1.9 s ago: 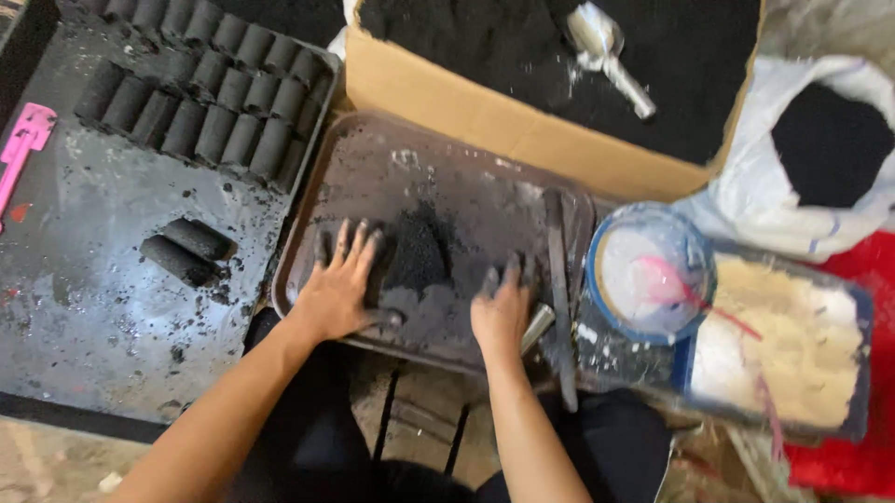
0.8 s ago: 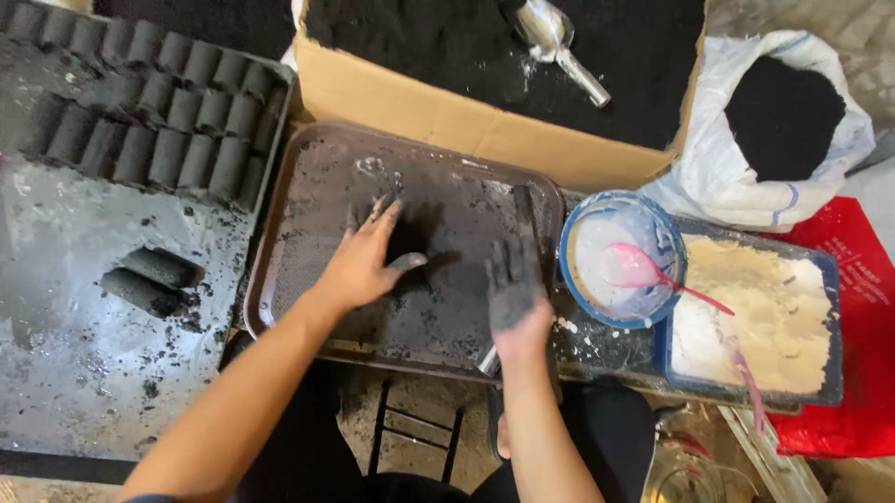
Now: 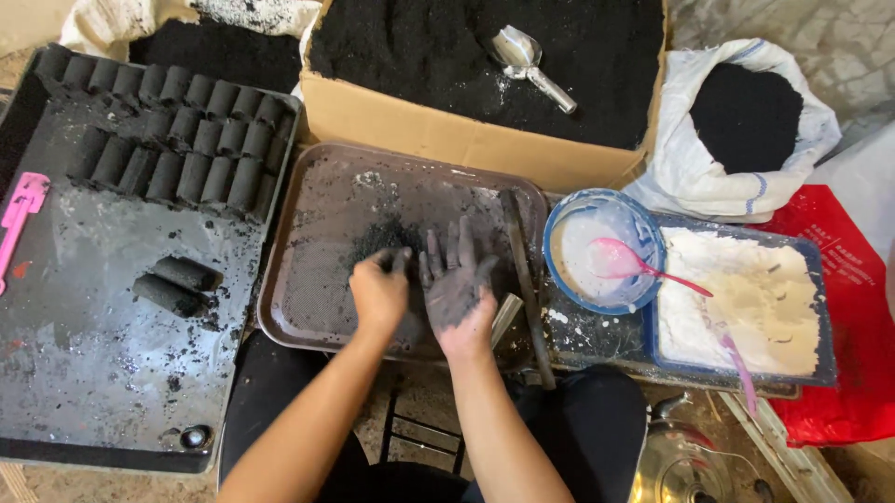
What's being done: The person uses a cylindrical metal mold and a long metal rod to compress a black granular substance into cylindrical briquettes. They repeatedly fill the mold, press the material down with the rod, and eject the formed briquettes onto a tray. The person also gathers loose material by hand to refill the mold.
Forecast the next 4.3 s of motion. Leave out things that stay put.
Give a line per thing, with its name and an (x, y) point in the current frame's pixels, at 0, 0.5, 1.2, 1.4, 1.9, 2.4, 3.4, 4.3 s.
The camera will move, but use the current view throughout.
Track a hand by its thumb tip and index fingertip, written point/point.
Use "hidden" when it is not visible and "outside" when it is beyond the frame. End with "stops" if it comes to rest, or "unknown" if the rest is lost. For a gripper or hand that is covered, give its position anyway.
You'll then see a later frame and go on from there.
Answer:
cylindrical metal mold: (505, 319) (492, 348) (443, 288) (429, 264) (469, 266) (471, 269) (470, 261) (469, 261)
black granular mixture: (383, 245) (388, 262) (390, 251) (390, 251) (390, 251) (390, 251) (394, 263) (389, 260)
left hand: (405, 255)/(405, 259) (373, 267)/(370, 249) (412, 309)/(435, 290) (417, 279)/(423, 271) (429, 289)/(429, 287) (440, 284)/(446, 282) (390, 304)/(405, 243) (384, 295)/(396, 245)
right hand: (493, 261)/(462, 222) (508, 356)/(479, 327) (456, 298)/(454, 259) (462, 275)/(474, 250) (496, 260)/(499, 252) (447, 281)/(462, 264) (456, 271)/(469, 257) (450, 265)/(454, 274)

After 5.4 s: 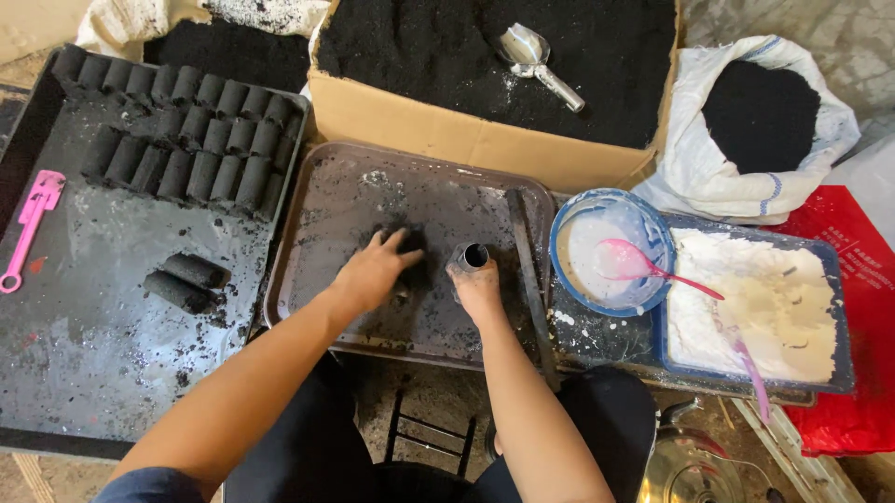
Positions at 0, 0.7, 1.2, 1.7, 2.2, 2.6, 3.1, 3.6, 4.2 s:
black granular mixture: (403, 260) (401, 255) (398, 263) (409, 278) (413, 282) (412, 284) (407, 287) (402, 253) (399, 264)
left hand: (405, 289)/(418, 252) (399, 282)/(412, 254) (412, 266)/(417, 253) (447, 247)/(459, 246) (463, 245)/(474, 249) (464, 245)/(479, 248) (466, 252)/(493, 245) (416, 280)/(418, 238) (395, 257)/(410, 249)

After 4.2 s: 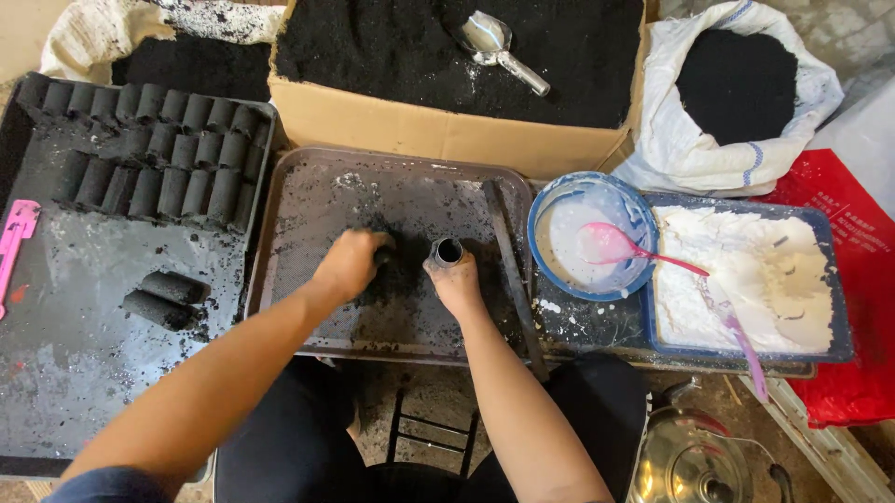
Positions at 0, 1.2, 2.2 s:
left hand: (372, 258)/(388, 249) (432, 243)/(449, 237) (354, 250)/(377, 227)

